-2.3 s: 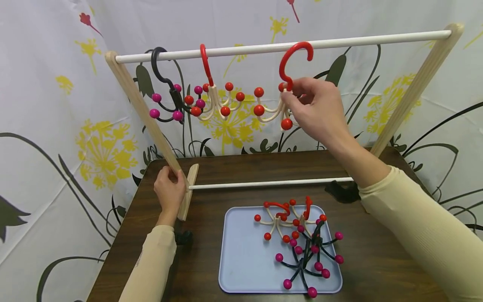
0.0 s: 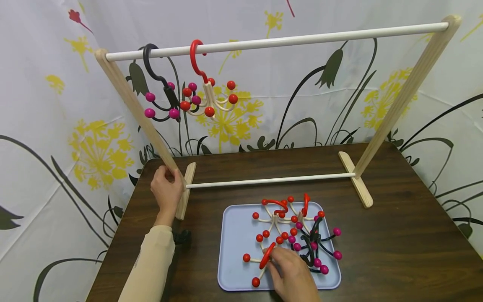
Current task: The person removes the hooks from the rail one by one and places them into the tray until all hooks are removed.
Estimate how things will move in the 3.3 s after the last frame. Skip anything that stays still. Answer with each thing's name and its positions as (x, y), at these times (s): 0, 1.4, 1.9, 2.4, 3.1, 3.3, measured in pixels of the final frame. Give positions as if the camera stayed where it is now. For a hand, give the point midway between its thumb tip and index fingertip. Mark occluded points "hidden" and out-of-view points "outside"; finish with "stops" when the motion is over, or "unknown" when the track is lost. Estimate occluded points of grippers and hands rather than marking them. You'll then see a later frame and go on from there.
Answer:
right hand: (256, 261) (270, 291) (260, 218) (230, 97) (200, 90) (197, 88)

